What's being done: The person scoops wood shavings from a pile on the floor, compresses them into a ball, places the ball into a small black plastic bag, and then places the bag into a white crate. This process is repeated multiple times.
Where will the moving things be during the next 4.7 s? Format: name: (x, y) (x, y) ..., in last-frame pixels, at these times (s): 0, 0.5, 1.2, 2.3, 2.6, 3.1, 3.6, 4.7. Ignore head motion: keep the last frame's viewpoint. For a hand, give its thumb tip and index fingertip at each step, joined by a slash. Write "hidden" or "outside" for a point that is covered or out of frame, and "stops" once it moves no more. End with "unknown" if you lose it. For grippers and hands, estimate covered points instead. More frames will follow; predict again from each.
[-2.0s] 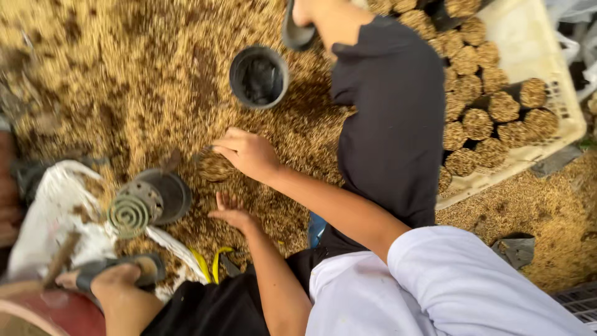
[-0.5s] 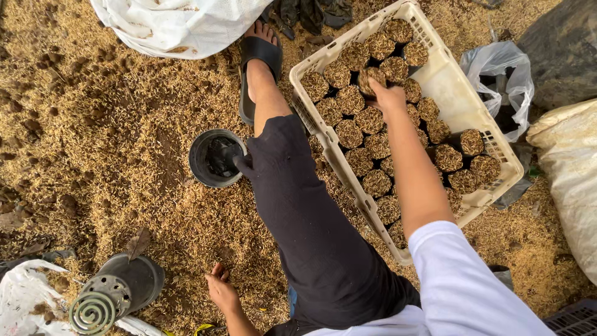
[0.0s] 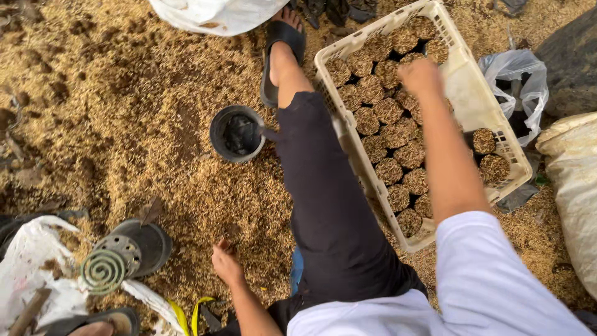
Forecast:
small black plastic bag: hidden hidden (229, 160) (226, 197) (226, 200) (231, 207) (222, 211) (217, 217)
left hand: (215, 246)/(225, 240) (233, 247)/(211, 264) (232, 215)/(221, 210) (227, 211)/(224, 206) (226, 211)/(223, 204) (225, 213)/(222, 207) (216, 221)/(200, 209) (203, 225)/(196, 218)

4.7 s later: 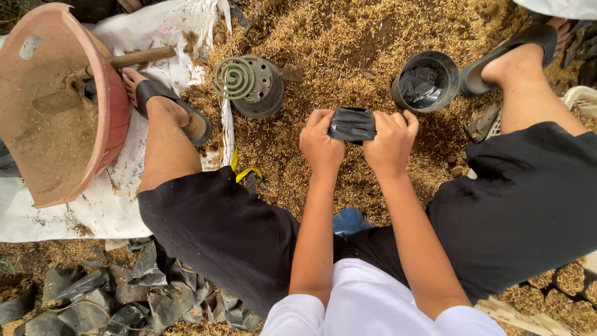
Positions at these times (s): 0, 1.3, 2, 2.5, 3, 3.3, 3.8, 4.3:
small black plastic bag: (353, 125) (347, 128) (348, 125) (352, 131) (317, 137) (326, 139) (332, 145) (332, 145)
left hand: (339, 120)/(339, 110) (341, 128)/(344, 112) (337, 125)/(338, 105) (338, 128)/(335, 124) (305, 139)/(302, 136) (318, 152)/(319, 130) (326, 153)/(325, 132) (324, 143)/(320, 142)
right hand: (369, 120)/(370, 117) (354, 124)/(353, 115) (355, 124)/(356, 113) (357, 126)/(358, 112) (328, 182)/(328, 155) (341, 150)/(339, 142) (339, 140)/(336, 132) (347, 147)/(353, 148)

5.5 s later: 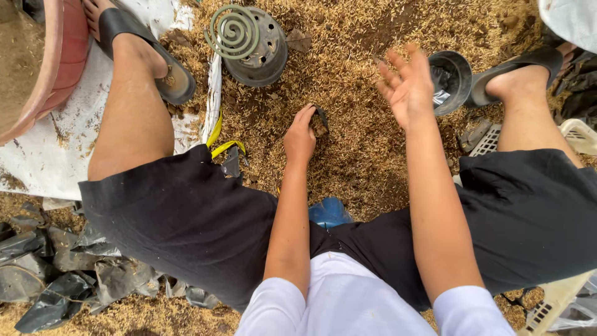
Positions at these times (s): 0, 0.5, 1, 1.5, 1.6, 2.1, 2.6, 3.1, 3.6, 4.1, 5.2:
small black plastic bag: (318, 121) (294, 103) (288, 104) (308, 113) (327, 121) (335, 131) (326, 131) (325, 128) (329, 133) stops
left hand: (306, 129)/(311, 108) (283, 115)/(281, 93) (278, 119)/(273, 97) (300, 129)/(301, 104) (313, 134)/(316, 108) (327, 138)/(327, 115) (323, 140)/(322, 116) (329, 135)/(316, 110) (325, 135)/(323, 121) (317, 138)/(314, 130) (329, 134)/(330, 122)
right hand: (363, 91)/(370, 101) (313, 162)/(319, 156) (315, 124)/(316, 115) (334, 149)/(325, 136) (339, 138)/(334, 129) (345, 111)/(341, 111) (327, 140)/(325, 131) (340, 126)/(343, 122) (350, 142)/(360, 121) (353, 153)/(345, 143) (341, 135)/(343, 136)

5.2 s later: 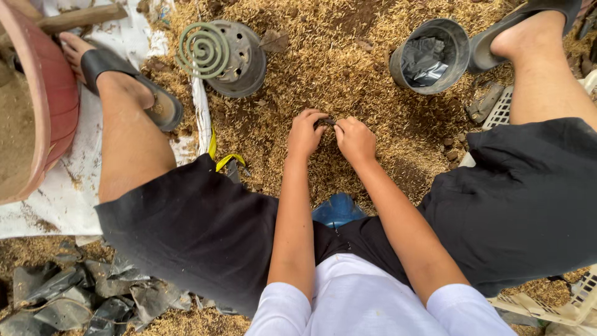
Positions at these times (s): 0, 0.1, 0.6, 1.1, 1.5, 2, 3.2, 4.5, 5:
left hand: (324, 127)/(323, 115) (320, 125)/(320, 116) (317, 132)/(297, 125) (331, 148)/(334, 153) (248, 125)/(239, 106) (314, 125)/(309, 119) (303, 107)/(303, 114) (323, 138)/(324, 146) (315, 130)/(315, 139)
right hand: (336, 126)/(339, 127) (343, 119)/(346, 117) (362, 95)/(372, 76) (333, 129)/(332, 107) (344, 125)/(347, 109) (337, 134)/(345, 115) (335, 145)/(330, 120) (326, 138)/(326, 133) (328, 133)/(327, 128)

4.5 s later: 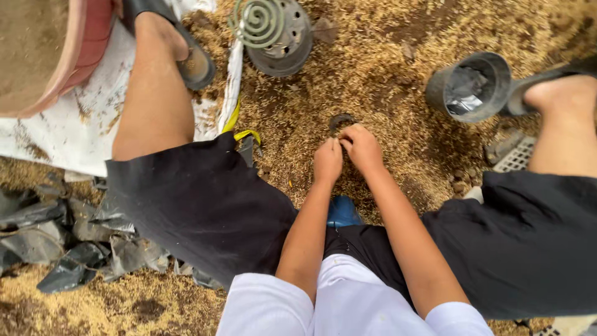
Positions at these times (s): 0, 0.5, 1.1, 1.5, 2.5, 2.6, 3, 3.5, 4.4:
left hand: (338, 138)/(336, 146) (332, 129)/(329, 137) (340, 111)/(337, 108) (356, 119)/(353, 118) (334, 119)/(327, 127) (334, 117)/(327, 130) (340, 128)/(331, 113) (335, 121)/(327, 113) (313, 115)/(308, 109)
right hand: (341, 139)/(342, 135) (344, 136)/(344, 131) (344, 139)/(361, 117) (334, 153)/(349, 127) (331, 154)/(336, 124) (346, 140)/(344, 122) (350, 153)/(363, 137) (347, 140)/(351, 125) (354, 156)/(363, 136)

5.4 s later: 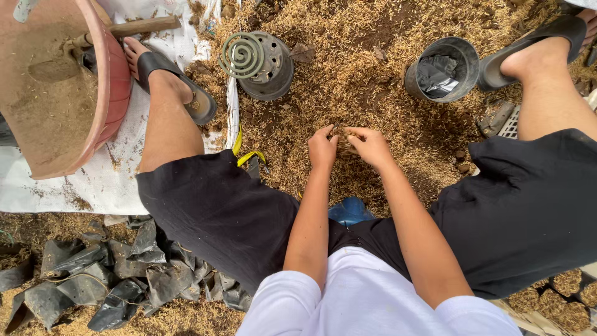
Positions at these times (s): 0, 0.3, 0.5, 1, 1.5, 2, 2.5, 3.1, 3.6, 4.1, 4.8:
left hand: (339, 132)/(331, 122) (320, 123)/(318, 121) (313, 123)/(315, 123) (344, 175)/(333, 162) (334, 138)/(332, 128) (318, 143)/(315, 145) (335, 135)/(325, 145) (331, 136)/(328, 141) (318, 128)/(321, 139) (325, 130)/(323, 129) (328, 137)/(324, 132)
right hand: (348, 135)/(345, 125) (361, 126)/(362, 114) (368, 133)/(375, 127) (334, 167)/(345, 162) (359, 145)/(355, 127) (329, 153)/(324, 145) (348, 158)/(359, 131) (327, 179)/(338, 139) (331, 160)/(344, 128) (337, 169)/(360, 130) (335, 135)/(337, 129)

